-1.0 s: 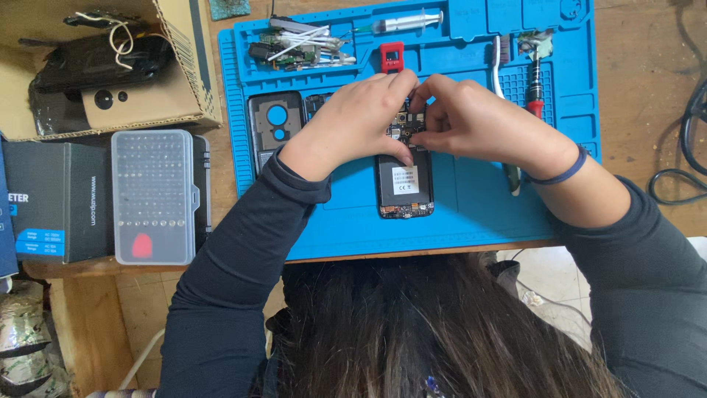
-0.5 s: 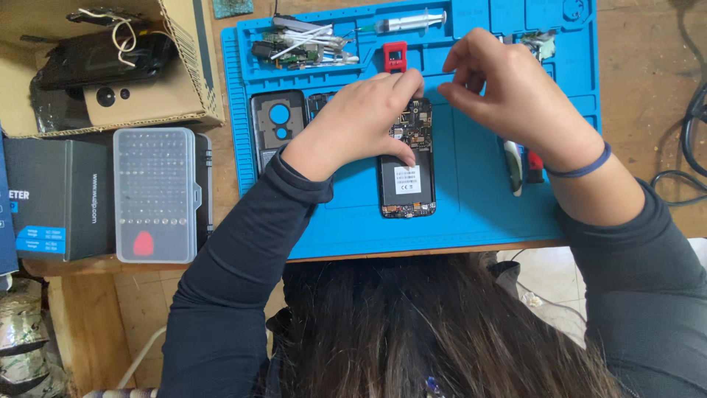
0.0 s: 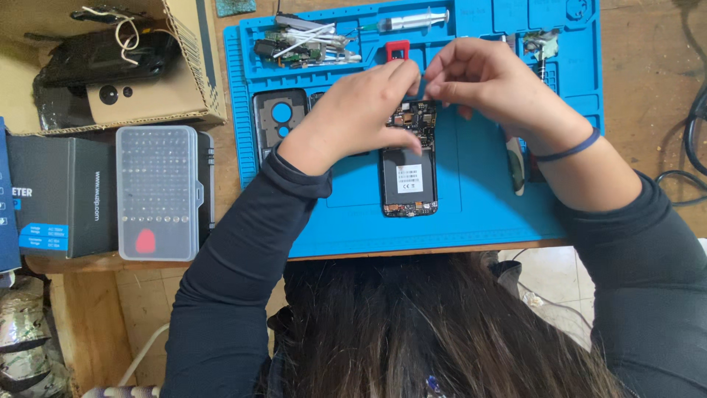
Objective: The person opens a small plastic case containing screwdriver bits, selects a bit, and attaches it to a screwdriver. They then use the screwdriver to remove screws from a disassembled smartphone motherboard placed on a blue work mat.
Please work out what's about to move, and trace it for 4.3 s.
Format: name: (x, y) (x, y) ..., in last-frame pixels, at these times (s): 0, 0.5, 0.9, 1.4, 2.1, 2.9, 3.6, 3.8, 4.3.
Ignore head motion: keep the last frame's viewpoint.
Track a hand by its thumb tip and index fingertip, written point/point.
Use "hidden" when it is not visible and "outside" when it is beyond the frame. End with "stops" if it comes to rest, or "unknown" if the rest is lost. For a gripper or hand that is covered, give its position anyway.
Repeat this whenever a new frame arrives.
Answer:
left hand: (422, 153)/(407, 97) (424, 134)/(399, 116) (425, 130)/(402, 125) (427, 134)/(403, 131) (428, 142)/(403, 132) (384, 121)/(398, 76) (299, 111)/(314, 62) (301, 110)/(317, 63) (400, 126)/(390, 74)
right hand: (432, 89)/(429, 78) (424, 98)/(417, 90) (429, 108)/(424, 94) (424, 116)/(424, 102) (418, 120)/(412, 115) (438, 68)/(430, 74) (337, 174)/(332, 182) (338, 172)/(335, 168) (449, 126)/(443, 80)

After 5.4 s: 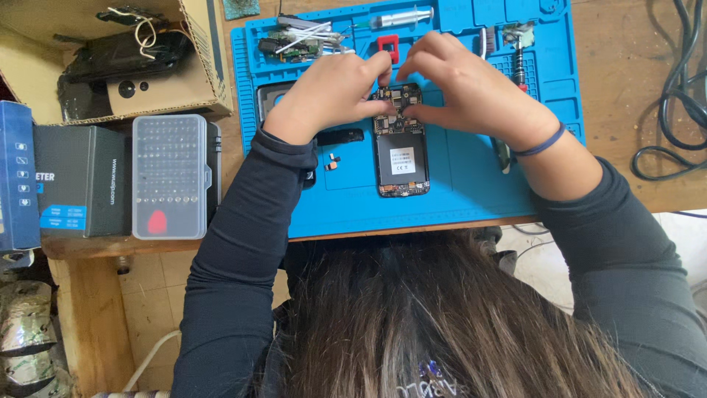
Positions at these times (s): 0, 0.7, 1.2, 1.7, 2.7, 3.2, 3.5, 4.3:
smartphone motherboard: (398, 109) (385, 112) (385, 112) (382, 112) (398, 110) (398, 111) (398, 111) (352, 154)
left hand: (389, 109)/(378, 83) (378, 102)/(375, 84) (383, 104)/(376, 89) (380, 103)/(376, 88) (392, 109)/(376, 86) (390, 111)/(374, 87) (390, 111)/(376, 85) (343, 150)/(322, 151)
right hand: (408, 112)/(399, 76) (393, 124)/(385, 124) (395, 118)/(388, 129) (389, 119)/(385, 130) (421, 194)/(423, 180) (417, 181)/(415, 177) (418, 172)/(416, 166) (458, 158)/(455, 160)

